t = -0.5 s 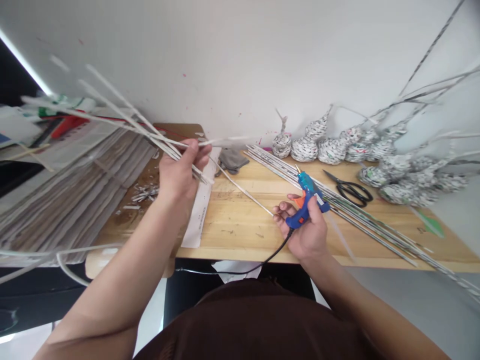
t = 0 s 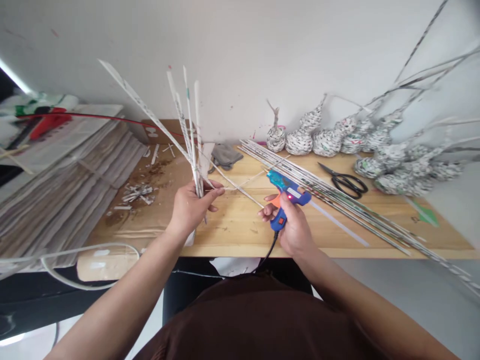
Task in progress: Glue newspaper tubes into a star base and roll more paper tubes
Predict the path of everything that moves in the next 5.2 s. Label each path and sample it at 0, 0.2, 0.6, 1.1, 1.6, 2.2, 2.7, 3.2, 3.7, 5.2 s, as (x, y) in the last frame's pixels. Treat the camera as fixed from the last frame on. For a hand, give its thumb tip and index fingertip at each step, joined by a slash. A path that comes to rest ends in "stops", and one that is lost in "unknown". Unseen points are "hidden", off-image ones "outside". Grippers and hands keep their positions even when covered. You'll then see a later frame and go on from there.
blue hot glue gun: (285, 193) (279, 196) (275, 193) (279, 190) (275, 222) (271, 196) (271, 179) (263, 186) (262, 187) (265, 202)
bunch of newspaper tubes: (191, 140) (198, 145) (203, 145) (195, 169) (210, 179) (204, 161) (215, 136) (207, 138) (195, 137) (198, 141)
rolled newspaper tube: (251, 198) (251, 199) (248, 197) (243, 195) (240, 194) (239, 194) (244, 194) (239, 193) (238, 195) (240, 203)
rolled newspaper tube: (244, 184) (246, 185) (247, 184) hidden hidden hidden (246, 155) (240, 158) (230, 157) (229, 166)
left hand: (225, 189)/(221, 187) (228, 190)/(225, 188) (229, 187)/(227, 184) (226, 190)/(225, 189) (234, 199)/(233, 200) (231, 192)/(230, 191) (235, 177)/(233, 177) (228, 185)/(227, 184) (224, 183)/(224, 183) (221, 189)/(220, 187)
right hand: (284, 194)/(270, 200) (273, 198)/(261, 204) (272, 191)/(261, 199) (281, 191)/(264, 192) (267, 227)/(258, 225) (269, 197)/(255, 202) (266, 179)/(257, 187) (255, 188)/(249, 196) (254, 188)/(249, 198) (257, 209)/(253, 213)

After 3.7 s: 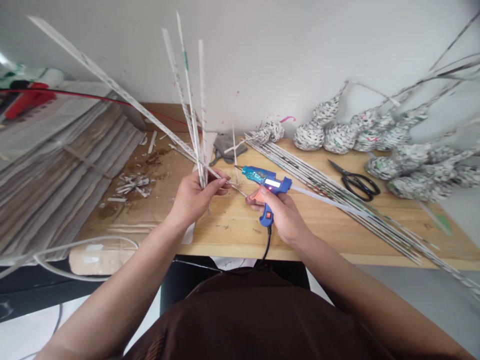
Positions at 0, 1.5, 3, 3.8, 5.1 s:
blue hot glue gun: (269, 186) (272, 202) (278, 209) (274, 228) (272, 237)
bunch of newspaper tubes: (196, 125) (199, 130) (186, 142) (206, 141) (150, 146)
rolled newspaper tube: (241, 193) (243, 201) (240, 200) (235, 193) (251, 205)
rolled newspaper tube: (235, 150) (233, 161) (223, 162) hidden hidden
left hand: (228, 179)/(227, 178) (224, 186)/(222, 183) (211, 174)/(209, 174) (213, 174)/(214, 172) (205, 173)/(182, 166)
right hand: (260, 187)/(253, 196) (263, 210)/(258, 212) (267, 217)/(264, 221) (266, 240)/(264, 242) (260, 253)/(250, 243)

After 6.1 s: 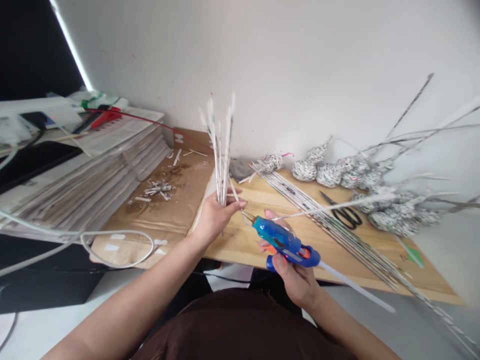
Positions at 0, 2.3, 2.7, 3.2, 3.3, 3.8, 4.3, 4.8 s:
blue hot glue gun: (285, 245) hidden hidden hidden (427, 346) (277, 213) stops
bunch of newspaper tubes: (222, 160) (218, 171) (216, 171) (205, 175) (207, 175) (216, 175) (207, 171) (216, 162)
rolled newspaper tube: (289, 216) (252, 216) (248, 222) (244, 209) (246, 211) (248, 218) stops
left hand: (245, 202)/(239, 193) (241, 185)/(236, 186) (239, 184)/(236, 186) (227, 180)/(224, 183) (230, 182)/(227, 185) (238, 186)/(235, 187) (218, 176)/(220, 182) (230, 183)/(230, 187)

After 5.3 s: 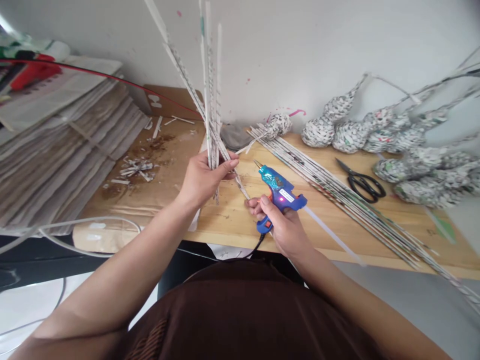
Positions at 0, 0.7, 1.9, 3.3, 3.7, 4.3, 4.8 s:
blue hot glue gun: (280, 193) (280, 194) (277, 201) (265, 201) (263, 203) (265, 199) (267, 197)
bunch of newspaper tubes: (210, 110) (222, 108) (247, 108) hidden (173, 101) (264, 168) (259, 170)
rolled newspaper tube: hidden hidden hidden hidden (233, 194) (244, 189) (243, 190)
left hand: (240, 162)/(236, 157) (245, 167)/(241, 164) (252, 173)/(249, 168) unknown
right hand: (262, 198)/(258, 207) (262, 199)/(257, 207) (265, 216)/(269, 225) (259, 212)/(263, 216) (259, 212)/(262, 211) (259, 208)/(262, 213) (262, 206)/(264, 209)

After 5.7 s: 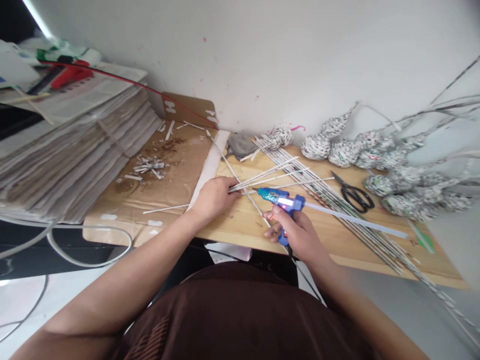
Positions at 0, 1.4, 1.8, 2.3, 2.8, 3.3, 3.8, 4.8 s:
blue hot glue gun: (283, 205) (278, 203) (288, 203) (278, 214) (280, 215) (287, 216) (287, 215) (276, 200)
bunch of newspaper tubes: (261, 176) (260, 171) (197, 128) (209, 129) (199, 136) (196, 119) (196, 130) (169, 216)
rolled newspaper tube: hidden hidden (213, 111) (240, 114) (217, 131) (256, 129) (251, 167) (252, 183)
left hand: (240, 192)/(241, 191) (241, 188)/(239, 188) (212, 157)/(222, 164) (230, 158)/(233, 169) (224, 153)/(231, 165) (238, 157)/(242, 163) (248, 176)/(248, 177) (243, 196)/(250, 192)
right hand: (273, 207)/(268, 215) (268, 207)/(267, 216) (284, 203)/(273, 210) (269, 224)/(264, 230) (271, 224)/(266, 231) (278, 225)/(273, 234) (278, 223)/(277, 231) (269, 207)/(269, 216)

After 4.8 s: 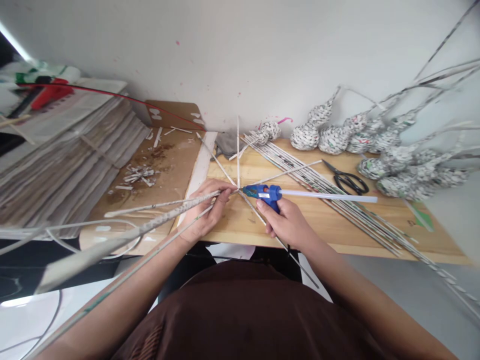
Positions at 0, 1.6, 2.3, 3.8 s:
bunch of newspaper tubes: (154, 222) (192, 255) (259, 166) (255, 142)
rolled newspaper tube: (239, 180) (235, 215) (229, 218) (233, 211)
left hand: (229, 195)/(236, 189) (194, 204)/(203, 196) (240, 200)/(236, 197) (242, 169)/(239, 172)

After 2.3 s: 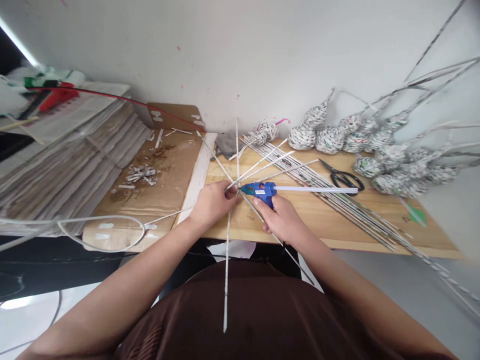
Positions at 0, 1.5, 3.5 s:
bunch of newspaper tubes: (257, 165) (253, 142) (201, 125)
left hand: (239, 198)/(235, 195) (241, 168)/(238, 171) (207, 153)/(215, 162)

